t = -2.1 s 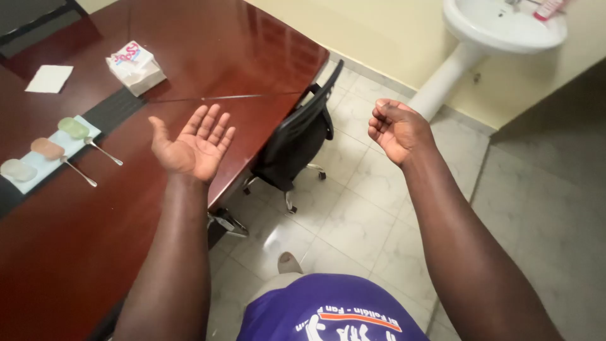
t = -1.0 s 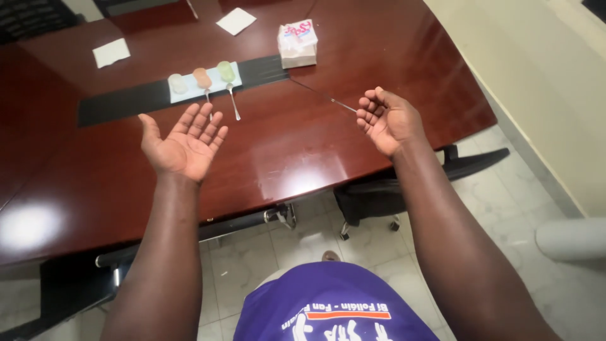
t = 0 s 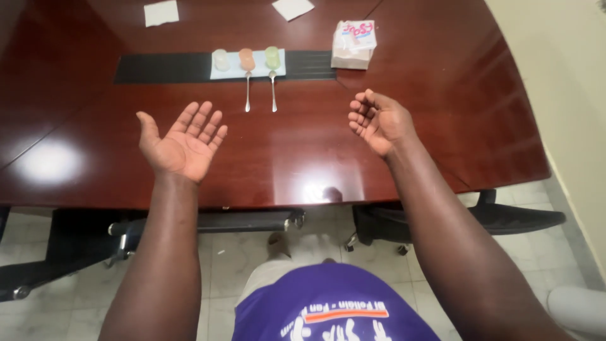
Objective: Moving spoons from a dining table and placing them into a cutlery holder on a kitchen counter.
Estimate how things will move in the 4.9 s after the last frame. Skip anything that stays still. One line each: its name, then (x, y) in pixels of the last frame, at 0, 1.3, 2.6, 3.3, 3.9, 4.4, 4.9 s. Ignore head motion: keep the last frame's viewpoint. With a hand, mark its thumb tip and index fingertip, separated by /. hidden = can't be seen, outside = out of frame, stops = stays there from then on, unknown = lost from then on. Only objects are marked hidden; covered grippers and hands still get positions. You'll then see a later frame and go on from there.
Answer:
long silver spoon: (274, 92) (274, 92) (274, 92) (274, 92) (273, 90) (275, 91) (275, 79)
left hand: (138, 110)/(191, 103) (218, 44)/(241, 68) (247, 66)/(259, 87) (251, 68)/(266, 90) (253, 69)/(270, 92) (254, 66)/(271, 90) (252, 61)/(269, 82)
right hand: (371, 90)/(361, 96) (293, 55)/(291, 61) (281, 90)/(281, 93) (279, 99)/(278, 102) (279, 102)/(278, 105) (279, 103)/(278, 105) (276, 89)/(277, 91)

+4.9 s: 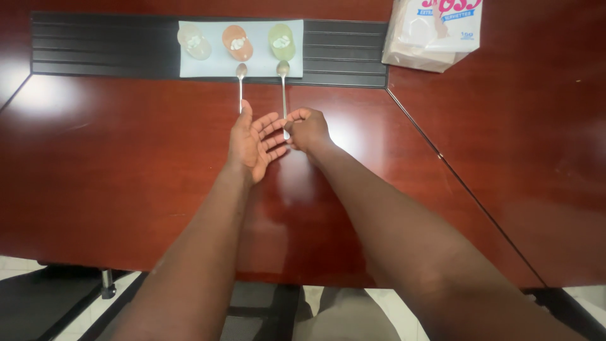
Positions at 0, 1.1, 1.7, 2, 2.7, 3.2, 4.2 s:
long silver spoon: (284, 100) (189, 112) (101, 215) (17, 287) outside outside outside
left hand: (241, 99)/(274, 113) (204, 125)/(202, 126) (94, 245)/(103, 240) outside/(9, 337) outside outside outside
right hand: (286, 124)/(286, 125) (234, 165)/(233, 155) (162, 259)/(160, 253) (71, 339)/(86, 332) outside outside outside

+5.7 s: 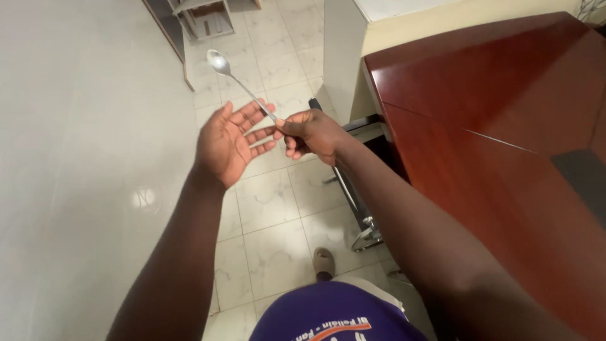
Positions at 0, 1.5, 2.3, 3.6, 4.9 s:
long silver spoon: (246, 90) outside outside outside outside
left hand: (225, 101)/(261, 98) outside outside outside outside
right hand: (279, 124)/(281, 137) (204, 19)/(204, 23) outside outside outside

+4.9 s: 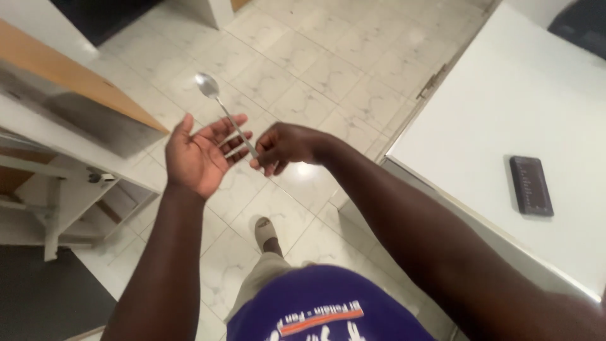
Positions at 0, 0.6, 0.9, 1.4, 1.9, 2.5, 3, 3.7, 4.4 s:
long silver spoon: (229, 116) (180, 23) (191, 1) outside outside outside outside outside outside
left hand: (182, 111)/(237, 115) (135, 9)/(189, 25) outside/(199, 4) outside outside outside outside outside outside
right hand: (260, 163)/(261, 166) (209, 74)/(208, 76) (212, 49)/(212, 51) outside outside outside outside outside outside

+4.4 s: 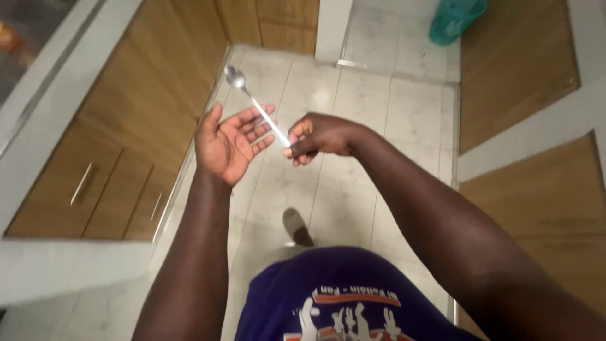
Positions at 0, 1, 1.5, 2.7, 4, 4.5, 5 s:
long silver spoon: (259, 107) outside outside outside outside outside outside
left hand: (212, 102)/(261, 107) outside outside outside outside outside outside
right hand: (288, 156)/(291, 156) outside outside outside outside outside outside

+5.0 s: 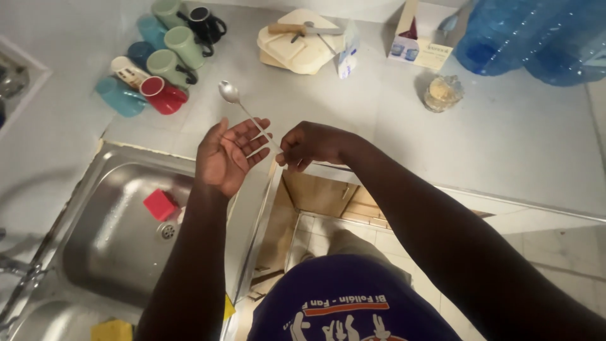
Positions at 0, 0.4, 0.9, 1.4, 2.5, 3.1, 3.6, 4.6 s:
long silver spoon: (251, 117) (265, 86) (285, 39) (286, 20) (300, 20) (309, 23) (315, 21) (330, 11)
knife with wooden handle: (306, 29) (306, 29) (306, 29) (306, 29) (306, 29) (307, 27) (314, 20) (313, 45)
black-handled spoon: (298, 35) (298, 35) (298, 35) (298, 35) (298, 35) (296, 29) (302, 20) (295, 26)
left hand: (222, 118)/(258, 118) (261, 93)/(271, 92) (284, 40)/(291, 43) (287, 24)/(293, 30) (303, 24)/(303, 31) (287, 19)/(285, 27) (289, 2)/outside (310, 26)/(310, 26)
right hand: (286, 161)/(288, 161) (295, 131)/(297, 132) (311, 77)/(310, 81) (308, 50)/(306, 53) (311, 39)/(309, 42) (314, 40)/(314, 44) (318, 38)/(319, 43) (330, 32)/(330, 34)

